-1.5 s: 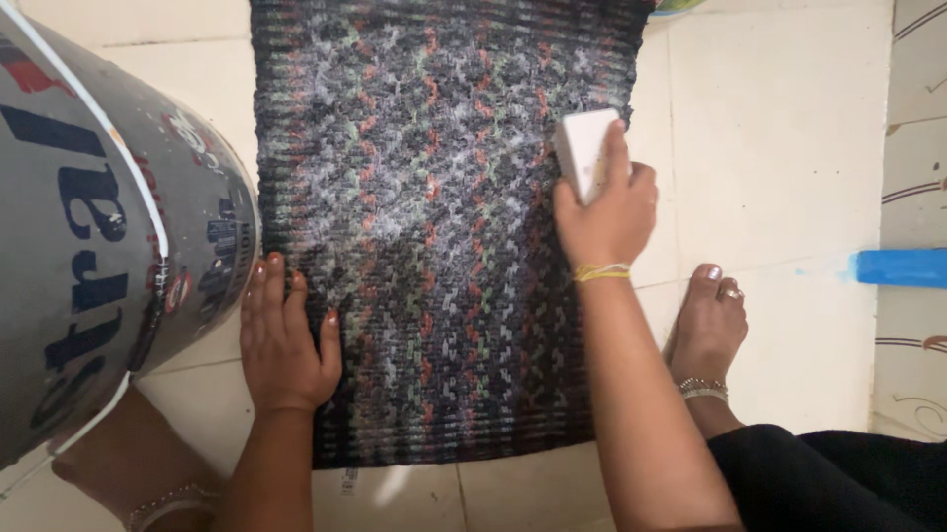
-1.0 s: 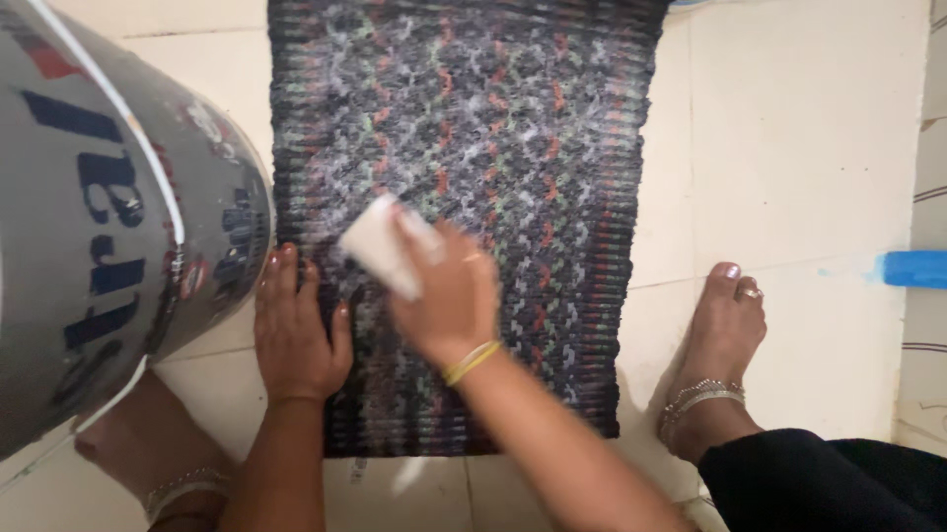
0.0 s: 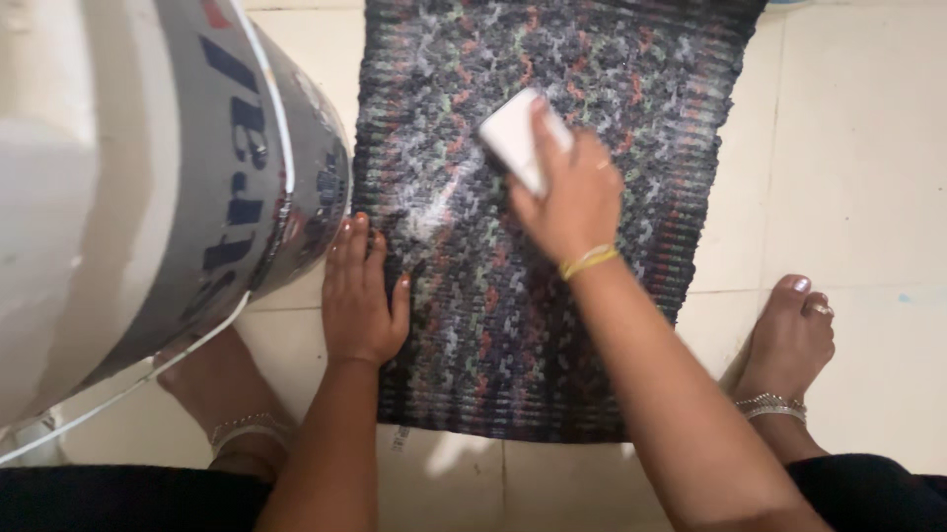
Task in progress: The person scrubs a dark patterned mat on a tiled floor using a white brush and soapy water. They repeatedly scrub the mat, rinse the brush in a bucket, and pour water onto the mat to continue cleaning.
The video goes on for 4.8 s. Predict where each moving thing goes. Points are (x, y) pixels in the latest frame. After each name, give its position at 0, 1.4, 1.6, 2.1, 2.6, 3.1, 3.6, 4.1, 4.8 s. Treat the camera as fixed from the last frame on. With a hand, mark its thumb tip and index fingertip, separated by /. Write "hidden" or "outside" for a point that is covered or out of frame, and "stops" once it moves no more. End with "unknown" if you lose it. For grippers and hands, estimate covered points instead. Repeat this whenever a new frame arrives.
white scrub brush: (525, 140) (505, 269) (429, 325) (507, 305) (397, 412) (388, 388) (531, 214) (391, 335) (366, 446)
left hand: (403, 277)/(378, 236) outside outside outside unknown
right hand: (511, 192)/(531, 108) (483, 310)/(508, 242) (439, 367)/(438, 304) (492, 351)/(503, 282) (430, 433)/(403, 384) (410, 419)/(406, 358) (498, 250)/(544, 186) (426, 365)/(404, 311) (395, 462)/(387, 407)

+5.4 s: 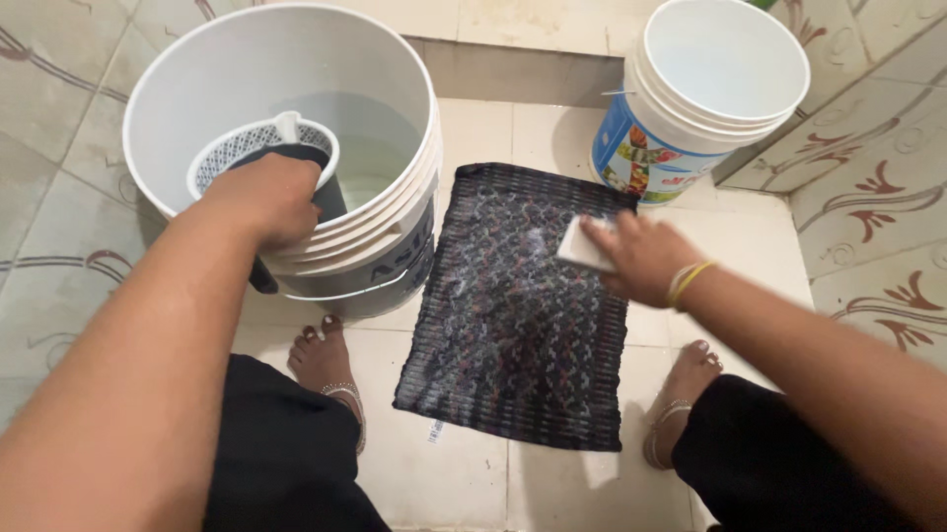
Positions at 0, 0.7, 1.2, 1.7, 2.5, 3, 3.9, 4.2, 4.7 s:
white scrub brush: (590, 245) (669, 202) (672, 181) (687, 154) (666, 162) (670, 168) (665, 175) (664, 171) (670, 160)
dark grey mug with white rim: (275, 177) (306, 166) (300, 94) (296, 149) (343, 200) (336, 203) (330, 215) (328, 220) (346, 173)
left hand: (312, 218)/(303, 207) (304, 171)/(280, 156) (287, 115)/(263, 112) (289, 144)/(298, 144) (333, 191)/(329, 184) (341, 206)/(335, 191) (385, 227)/(378, 219) (387, 227)/(382, 221) (342, 200)/(340, 185)
right hand: (601, 286)/(587, 224) (665, 246)/(688, 166) (664, 229)/(689, 150) (679, 199)/(704, 112) (665, 205)/(673, 122) (669, 211)/(675, 131) (664, 218)/(665, 141) (661, 212)/(664, 136) (665, 206)/(681, 127)

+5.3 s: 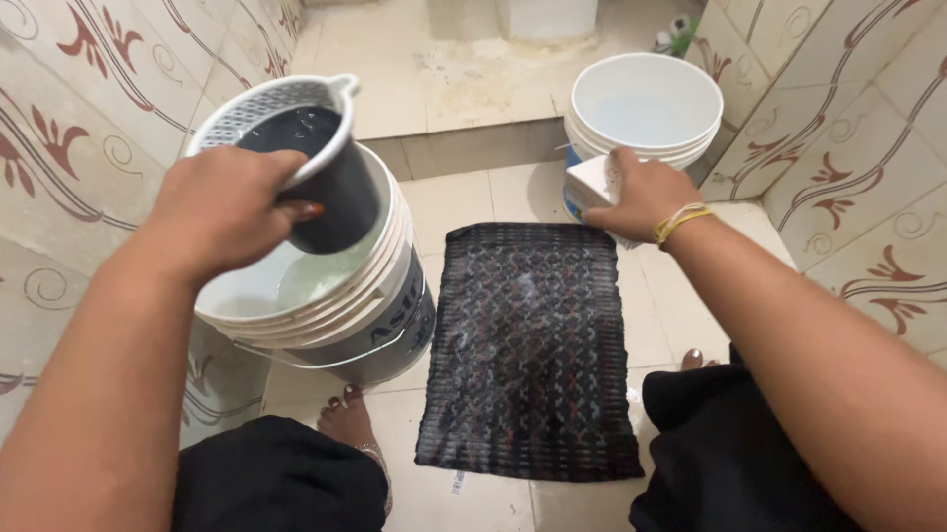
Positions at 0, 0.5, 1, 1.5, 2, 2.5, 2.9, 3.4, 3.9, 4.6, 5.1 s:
white scrub brush: (595, 183) (596, 228) (586, 229) (559, 301) (528, 289) (496, 286) (499, 295) (507, 296) (518, 342) (535, 356) (638, 300)
dark grey mug with white rim: (293, 166) (466, 281) (487, 309) (476, 328) (477, 337) (471, 347) (463, 346) (452, 356) (423, 391) (439, 411) (433, 422)
left hand: (317, 210)/(295, 184) (456, 333)/(458, 313) (468, 348)/(480, 330) (457, 337)/(472, 335) (460, 335)/(467, 337) (456, 342)/(463, 341) (455, 339)/(461, 336) (448, 342)/(459, 338) (441, 410)/(444, 409) (467, 402)/(467, 391) (464, 379)/(466, 371)
right hand: (593, 221)/(619, 159) (594, 263)/(600, 193) (582, 247)/(585, 199) (571, 285)/(549, 277) (528, 279)/(508, 286) (504, 283)/(481, 295) (508, 285)/(488, 290) (524, 285)/(500, 284) (513, 312)/(510, 323) (533, 376)/(535, 330) (630, 305)/(648, 285)

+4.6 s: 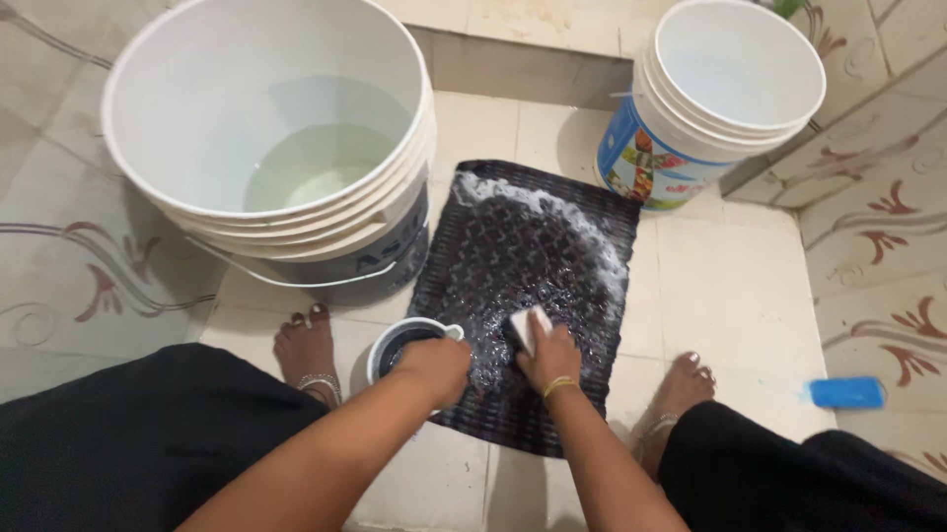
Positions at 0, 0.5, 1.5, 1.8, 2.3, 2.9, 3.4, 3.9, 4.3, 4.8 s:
white scrub brush: (530, 331) (649, 294) (629, 321) (607, 250) (624, 207) (658, 181) (642, 184) (624, 193) (633, 178) (636, 174)
left hand: (455, 374)/(455, 361) (455, 347)/(457, 337) (468, 345)/(470, 335) (502, 304)/(495, 300) (504, 220)/(498, 213) (551, 172)/(551, 180) (555, 164)/(567, 163) (550, 166)/(549, 171) (551, 179)/(555, 193) (558, 206)/(562, 231)
right hand: (523, 352)/(536, 303) (639, 297)/(664, 280) (622, 320)/(653, 296) (613, 247)/(608, 232) (648, 200)/(624, 161) (703, 168)/(662, 131) (685, 170)/(650, 139) (658, 181)/(633, 143) (675, 166)/(642, 125) (680, 158)/(644, 126)

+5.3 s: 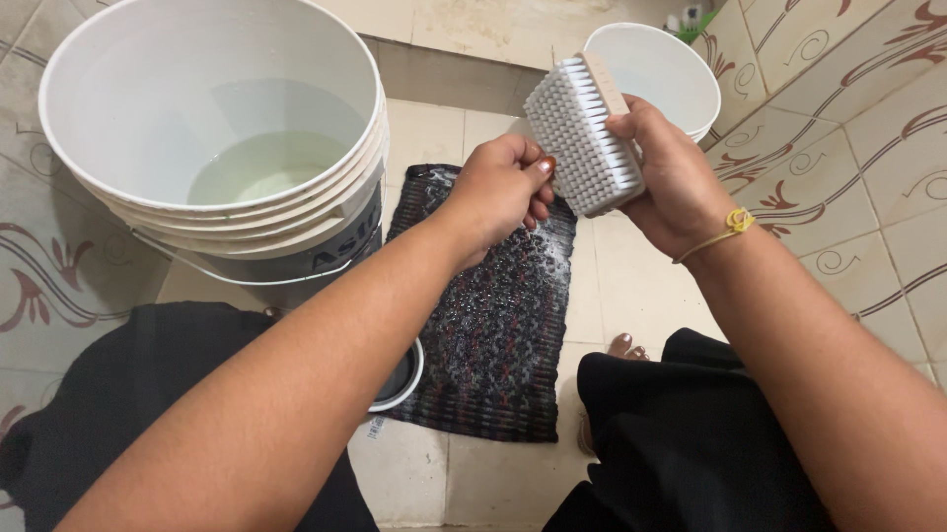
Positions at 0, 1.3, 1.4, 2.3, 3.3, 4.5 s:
white scrub brush: (583, 134) (577, 144) (575, 146) (572, 144) (514, 352) (548, 364)
dark grey mug with white rim: (377, 365) (377, 365) (377, 365) (377, 365) (377, 365) (493, 366)
left hand: (549, 159)/(552, 174) (545, 131)/(533, 118) (541, 127)/(529, 119) (526, 123)/(513, 116) (444, 116)/(429, 104) (435, 161)/(432, 152)
right hand: (621, 117)/(591, 101) (601, 130)/(576, 109) (598, 131)/(575, 111) (580, 142)/(580, 108) (518, 373)/(524, 321) (514, 367)/(512, 363)

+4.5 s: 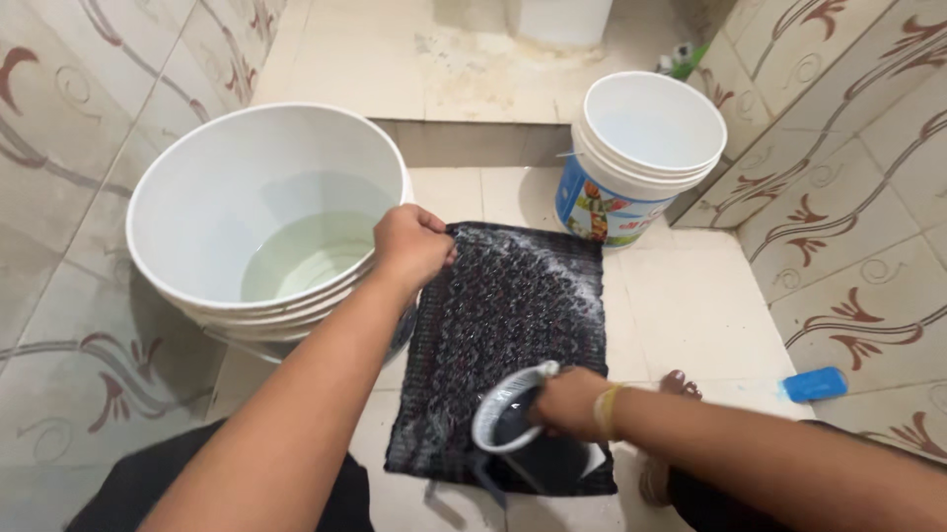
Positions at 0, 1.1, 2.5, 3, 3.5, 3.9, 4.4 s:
white scrub brush: (587, 457) (587, 457) (587, 457) (587, 457) (569, 411) (569, 367) (580, 315)
dark grey mug with white rim: (533, 429) (678, 373) (577, 277) (526, 321) (540, 370) (560, 294) (418, 116)
left hand: (449, 243)/(446, 235) (475, 225)/(461, 224) (508, 261)/(504, 274) (536, 278)/(514, 292) (562, 330)/(546, 322) (598, 320)/(587, 305) (443, 72)/(387, 38)
right hand: (553, 432)/(550, 428) (667, 354)/(655, 346) (597, 288)/(595, 284) (574, 351)/(602, 341) (547, 384)/(552, 367) (561, 327)/(535, 335) (567, 304)/(533, 304)

